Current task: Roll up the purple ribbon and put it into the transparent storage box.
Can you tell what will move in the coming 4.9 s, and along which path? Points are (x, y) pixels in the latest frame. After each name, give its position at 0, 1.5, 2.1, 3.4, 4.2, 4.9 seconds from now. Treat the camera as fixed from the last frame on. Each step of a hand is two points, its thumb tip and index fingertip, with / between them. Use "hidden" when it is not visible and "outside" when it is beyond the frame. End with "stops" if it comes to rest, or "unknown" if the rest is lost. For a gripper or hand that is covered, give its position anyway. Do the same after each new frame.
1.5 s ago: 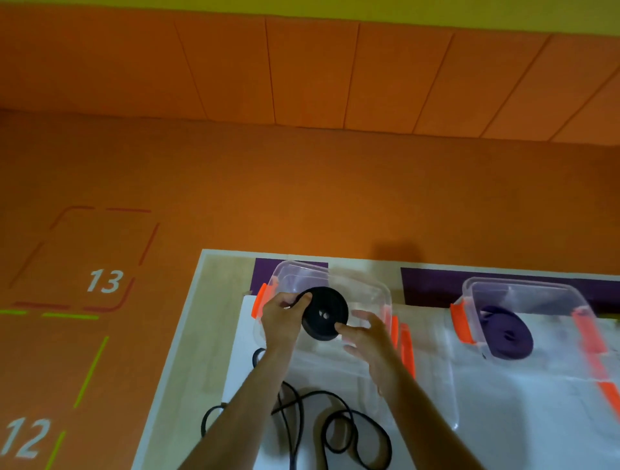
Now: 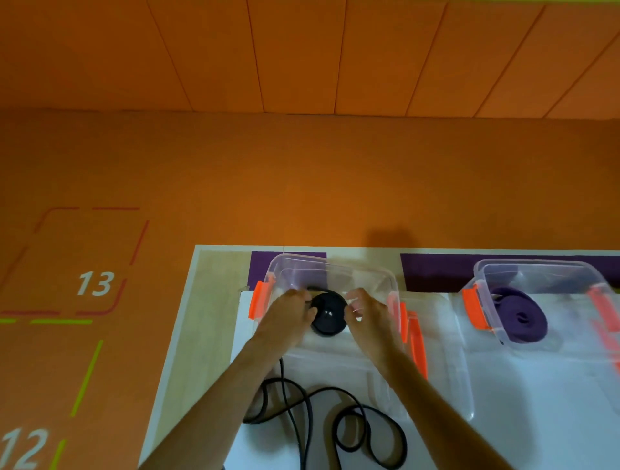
black ribbon coil: (328, 313) (317, 359) stops
long black ribbon loop: (320, 417) (296, 442) (288, 452) outside outside outside
left hand: (313, 306)/(315, 300) outside/(256, 420) outside/(272, 440) outside/(326, 435) (344, 469)/(353, 460) (353, 456)/(343, 425)
right hand: (349, 309)/(348, 298) (360, 458)/(352, 437) outside (356, 446)/(354, 439) (374, 467)/(368, 459) (364, 430)/(383, 421)

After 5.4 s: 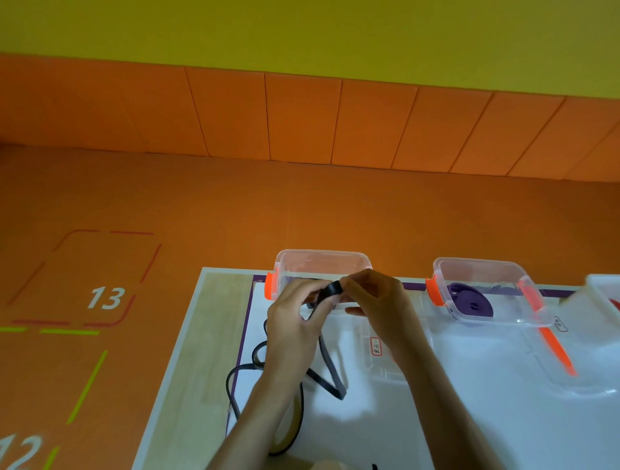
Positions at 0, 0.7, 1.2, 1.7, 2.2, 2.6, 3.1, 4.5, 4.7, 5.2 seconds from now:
long black ribbon loop: (318, 349) (317, 345) (321, 339) (330, 323) (324, 326) (327, 327) (330, 326) (340, 289) (346, 294) (337, 285)
left hand: (333, 295)/(333, 284) (334, 294)/(329, 281) (331, 296)/(321, 276) (340, 277)/(332, 269) (328, 284)/(331, 267) (329, 290)/(327, 278) (336, 291)/(330, 278) (329, 277)/(334, 275) (339, 287)/(344, 282) (333, 274)/(325, 265)
right hand: (341, 276)/(342, 281) (334, 282)/(343, 279) (343, 279)/(339, 280) (354, 276)/(351, 275) (346, 284)/(348, 275) (348, 280)/(352, 280) (354, 283)/(348, 277) (358, 282)/(350, 268) (357, 284)/(360, 278) (363, 286)/(358, 259)

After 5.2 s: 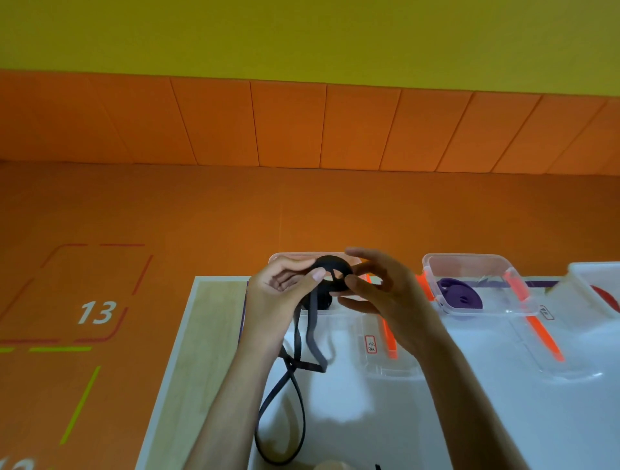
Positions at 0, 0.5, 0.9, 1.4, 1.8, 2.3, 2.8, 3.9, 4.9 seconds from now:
long black ribbon loop: (327, 283) (339, 285) (348, 263) (344, 267) (342, 265) (340, 269) (337, 294) (333, 279) (336, 296)
left hand: (323, 272)/(315, 264) (329, 281)/(330, 260) (343, 248)/(336, 228) (337, 261)/(331, 229) (332, 271)/(328, 256) (334, 273)/(334, 260) (332, 289)/(336, 276) (323, 278)/(320, 262) (326, 298)/(330, 283)
right hand: (352, 282)/(346, 256) (351, 281)/(348, 274) (361, 246)/(352, 246) (354, 256)/(345, 254) (353, 271)/(347, 262) (351, 280)/(344, 260) (346, 289)/(339, 281) (350, 278)/(353, 280) (348, 297)/(344, 283)

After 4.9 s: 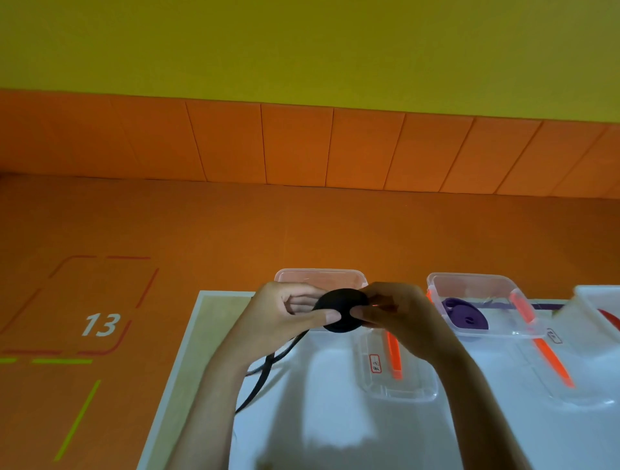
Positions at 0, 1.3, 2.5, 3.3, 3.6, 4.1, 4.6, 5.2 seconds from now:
long black ribbon loop: (343, 310) (346, 304) (343, 296) (344, 294) (344, 306) (348, 302) (350, 298) (342, 307)
left hand: (334, 312)/(337, 297) (333, 313)/(328, 300) (324, 308)/(324, 290) (333, 307)/(332, 285) (334, 313)/(335, 294) (336, 314)/(336, 297) (332, 310)/(335, 290) (327, 317)/(330, 305)
right hand: (354, 312)/(351, 299) (359, 294)/(347, 280) (353, 297)/(346, 289) (364, 294)/(358, 289) (361, 304)/(354, 288) (370, 292)/(363, 282) (372, 290)/(360, 285) (356, 310)/(349, 290)

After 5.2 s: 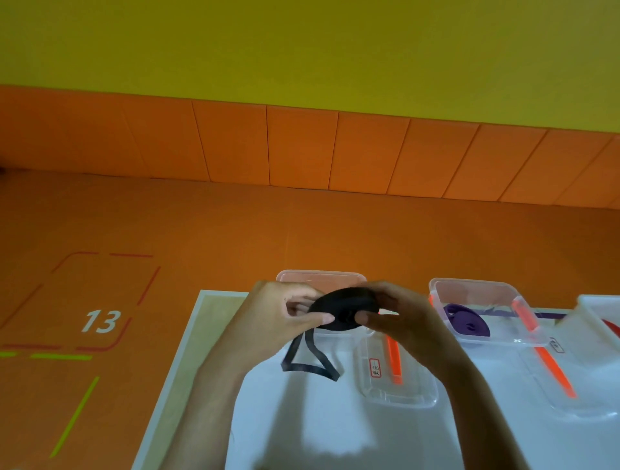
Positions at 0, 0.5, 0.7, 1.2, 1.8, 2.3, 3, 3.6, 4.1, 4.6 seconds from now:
long black ribbon loop: (344, 309) (346, 314) (349, 309) (349, 314) (342, 322) (332, 334) (337, 331) (346, 320) (340, 309) (328, 322)
left hand: (329, 318)/(333, 306) (332, 319)/(337, 307) (334, 312)/(335, 305) (331, 316)/(336, 297) (335, 322)/(337, 312) (327, 330)/(330, 329) (324, 331)/(330, 322) (330, 311)/(331, 294) (328, 300)/(328, 285) (317, 304)/(311, 297)
right hand: (358, 312)/(352, 291) (355, 316)/(352, 298) (360, 311)/(354, 297) (358, 306)/(352, 298) (349, 319)/(341, 300) (333, 332)/(328, 316) (351, 327)/(340, 310) (364, 305)/(352, 301) (357, 295)/(346, 287) (356, 307)/(348, 296)

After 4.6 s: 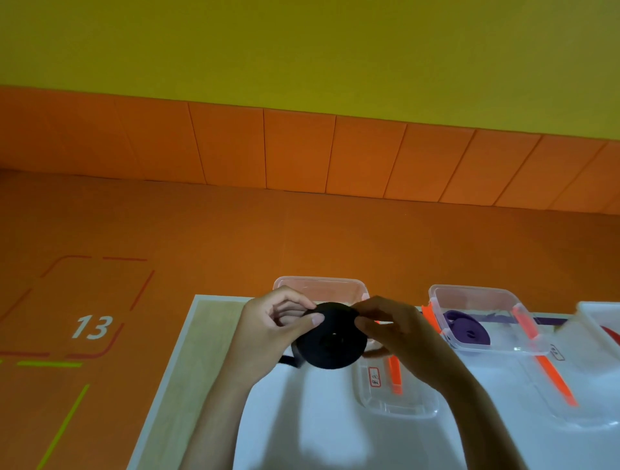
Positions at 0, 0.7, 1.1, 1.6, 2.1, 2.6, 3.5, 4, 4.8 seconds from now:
long black ribbon loop: (330, 335) (345, 333) (347, 331) (355, 336) (352, 332) (356, 339) (365, 337) (359, 342) (344, 356)
left hand: (318, 316)/(312, 309) (327, 321)/(322, 302) (330, 319)/(322, 305) (336, 324)/(336, 316) (343, 325)/(347, 315) (329, 338)/(328, 321) (273, 315)/(278, 307) (341, 343)/(341, 301) (328, 358)/(331, 345)
right hand: (359, 319)/(350, 308) (367, 309)/(354, 303) (367, 313)/(355, 295) (373, 315)/(366, 304) (366, 327)/(351, 299) (375, 332)/(364, 316) (385, 330)/(380, 318) (371, 340)/(361, 323) (355, 356)/(344, 339)

